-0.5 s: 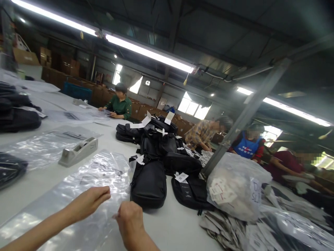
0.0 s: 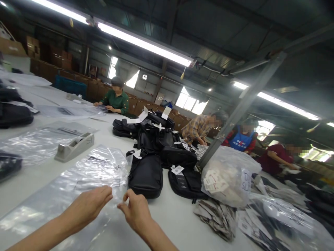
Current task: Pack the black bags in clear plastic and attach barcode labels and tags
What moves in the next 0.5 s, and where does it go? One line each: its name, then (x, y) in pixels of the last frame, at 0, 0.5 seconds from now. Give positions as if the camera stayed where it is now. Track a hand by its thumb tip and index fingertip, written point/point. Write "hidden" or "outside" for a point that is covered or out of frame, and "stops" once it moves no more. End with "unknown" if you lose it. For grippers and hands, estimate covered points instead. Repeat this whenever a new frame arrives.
clear plastic bag: (89, 222) (100, 221)
left hand: (111, 196)/(107, 202) (99, 200)/(103, 191)
right hand: (120, 205)/(123, 202) (133, 194)/(137, 208)

